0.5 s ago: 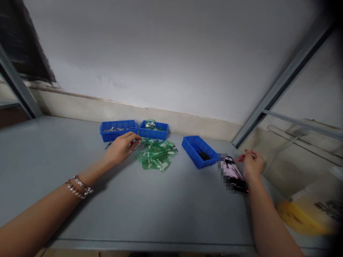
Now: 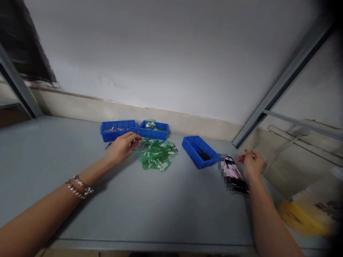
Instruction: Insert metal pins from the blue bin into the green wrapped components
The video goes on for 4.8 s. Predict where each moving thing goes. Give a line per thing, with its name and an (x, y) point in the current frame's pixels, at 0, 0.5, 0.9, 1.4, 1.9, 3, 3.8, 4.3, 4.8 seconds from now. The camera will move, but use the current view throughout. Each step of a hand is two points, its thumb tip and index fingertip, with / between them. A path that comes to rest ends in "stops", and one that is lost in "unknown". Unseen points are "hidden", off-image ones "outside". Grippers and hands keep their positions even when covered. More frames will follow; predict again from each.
thin dark rod: (251, 153) (240, 154) (246, 153) (248, 154) (247, 154) (240, 155) (241, 152) (244, 154) hidden
left hand: (140, 140)/(141, 141) (140, 140)/(141, 141) (140, 140)/(141, 141) (141, 140)/(141, 141) (140, 140)/(141, 141) (140, 140)/(141, 141) (138, 140)/(139, 140) (133, 141)/(134, 141) (132, 142)/(135, 141)
right hand: (245, 148)/(246, 151) (232, 150)/(232, 152) (238, 148)/(237, 151) (241, 147)/(239, 151) (241, 148)/(239, 152) (233, 151)/(233, 152) (236, 153)/(235, 151) (239, 155)/(238, 152) unknown

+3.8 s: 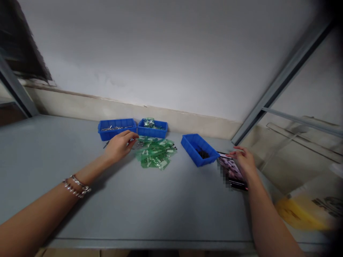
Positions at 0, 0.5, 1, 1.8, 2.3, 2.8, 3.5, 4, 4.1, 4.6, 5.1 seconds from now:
smartphone: (232, 171) (232, 171) (233, 175) (235, 186) stops
left hand: (136, 138)/(138, 138) (131, 140)/(133, 139) (131, 141)/(133, 140) (132, 142)/(134, 141) (118, 110)/(116, 106) (131, 134)/(133, 131) (128, 144)/(128, 145) (125, 145)/(126, 145) (124, 145)/(126, 145) (129, 143)/(129, 144) (147, 155)/(147, 156)

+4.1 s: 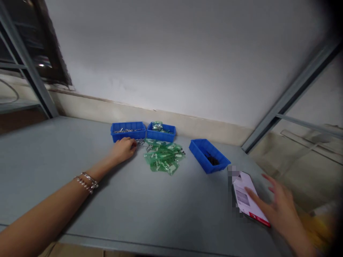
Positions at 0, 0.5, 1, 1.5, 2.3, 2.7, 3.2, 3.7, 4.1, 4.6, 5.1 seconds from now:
silver metal pin: hidden hidden (157, 159) (162, 163) (164, 162) (164, 164) (165, 165) (166, 163) (165, 164) (165, 163) (164, 162)
left hand: (134, 147)/(135, 147) (139, 145)/(139, 146) (157, 159)/(157, 159) (162, 162)/(161, 163) (161, 159)/(156, 168) (162, 160)/(157, 169) (163, 162)/(157, 171) (162, 163)/(160, 167) (162, 162)/(157, 168) (161, 161)/(159, 165) (160, 161)/(160, 162)
right hand: (247, 190)/(257, 175) (243, 195)/(250, 183) (179, 156)/(175, 155) (169, 164)/(169, 172) (171, 163)/(170, 171) (171, 164)/(170, 170) (172, 164)/(171, 172) (172, 163)/(171, 171) stops

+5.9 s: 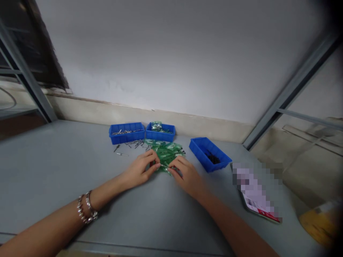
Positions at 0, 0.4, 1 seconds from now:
thin dark rod: (177, 171) (209, 178) (273, 192)
left hand: (160, 164)/(158, 168) (149, 144)/(148, 146) (124, 132)/(120, 126)
right hand: (170, 168)/(168, 171) (227, 162)/(224, 160) (284, 195)/(280, 190)

